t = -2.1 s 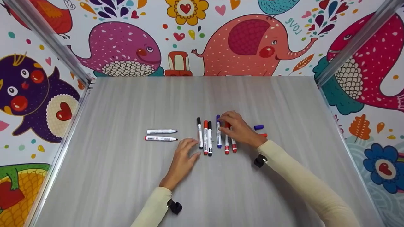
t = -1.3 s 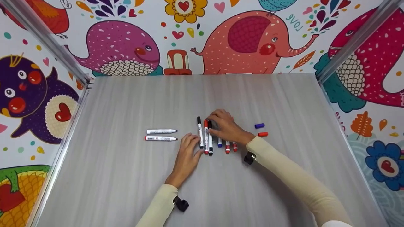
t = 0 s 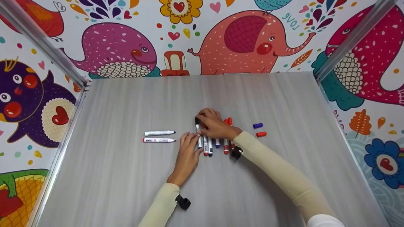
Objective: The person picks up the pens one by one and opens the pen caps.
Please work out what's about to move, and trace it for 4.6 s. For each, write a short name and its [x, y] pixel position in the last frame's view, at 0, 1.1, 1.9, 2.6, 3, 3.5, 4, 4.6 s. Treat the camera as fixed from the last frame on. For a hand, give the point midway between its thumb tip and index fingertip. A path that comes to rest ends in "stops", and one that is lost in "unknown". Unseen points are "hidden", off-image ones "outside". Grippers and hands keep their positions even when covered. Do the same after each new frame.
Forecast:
white marker with black tip: [199, 135] [210, 138] [213, 143] [215, 143] [213, 145] stops
black marker cap: [197, 120] [206, 120] [208, 124] [220, 128] [224, 133] [225, 138] [227, 143] [227, 145]
left hand: [201, 145] [210, 144] [216, 147] [219, 147] [219, 149] [217, 151] stops
right hand: [196, 128] [204, 124] [205, 128] [216, 132] [218, 136] [219, 142] [220, 148] [219, 150]

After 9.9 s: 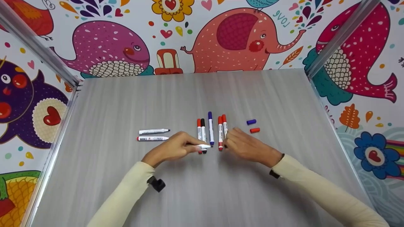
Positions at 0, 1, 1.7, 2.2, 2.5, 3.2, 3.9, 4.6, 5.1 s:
white marker with black tip: [199, 147] [166, 131] [158, 128] [158, 128] stops
left hand: [204, 150] [171, 135] [160, 132] [158, 131] [159, 131] [156, 129] [160, 132] [175, 146] [182, 151]
right hand: [225, 148] [246, 128] [250, 124] [250, 122] [250, 122] [251, 122] [244, 120] [225, 123] [214, 124]

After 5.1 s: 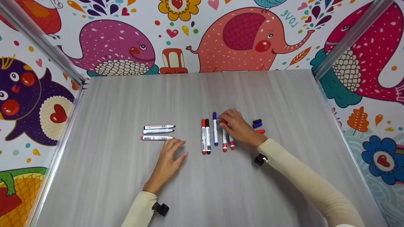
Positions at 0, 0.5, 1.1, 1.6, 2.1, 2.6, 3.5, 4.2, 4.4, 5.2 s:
white marker with red end: [204, 139] [204, 139] [204, 139] [204, 140] [205, 141] [209, 147] [212, 148] [212, 145] stops
red marker cap: [203, 123] [203, 123] [203, 123] [203, 123] [205, 122] [207, 126] [217, 127] [224, 132] [225, 134] [226, 140]
left hand: [186, 151] [198, 154] [204, 151] [204, 150] [204, 150] [209, 152] [217, 150] stops
right hand: [218, 125] [208, 127] [202, 127] [202, 127] [203, 126] [206, 131] [212, 131] [219, 137] [221, 138] [220, 145]

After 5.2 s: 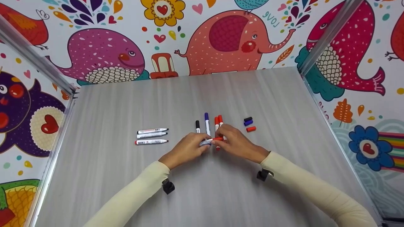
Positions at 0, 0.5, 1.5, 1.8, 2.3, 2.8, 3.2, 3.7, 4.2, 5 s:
white marker with red end: [205, 143] [207, 143] [208, 144] [208, 145] [202, 141] [197, 143] [188, 143] [179, 147] [172, 153] [163, 155]
red marker cap: [218, 139] [217, 141] [216, 144] [215, 144] [218, 141] [221, 141] [224, 138] [230, 136] [238, 139] [246, 140]
left hand: [211, 147] [213, 148] [211, 149] [211, 150] [208, 145] [204, 148] [194, 148] [185, 151] [176, 156] [168, 159]
right hand: [213, 144] [211, 147] [213, 149] [212, 149] [216, 146] [218, 147] [222, 144] [228, 143] [236, 145] [245, 146]

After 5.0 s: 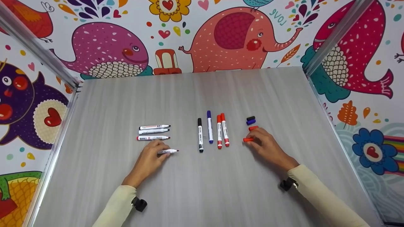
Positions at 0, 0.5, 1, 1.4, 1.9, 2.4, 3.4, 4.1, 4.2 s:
white marker with red end: [165, 151] [159, 150] [156, 147] [155, 147] [155, 145] [150, 143] stops
red marker cap: [248, 139] [253, 138] [254, 137] [255, 135] [255, 132] [253, 131] hidden hidden hidden
left hand: [169, 155] [164, 153] [159, 151] [158, 150] [158, 148] [164, 148] [180, 156] [188, 154] [188, 153]
right hand: [247, 145] [251, 143] [253, 141] [253, 139] [253, 138] [250, 136] [239, 132] [228, 129] [226, 129]

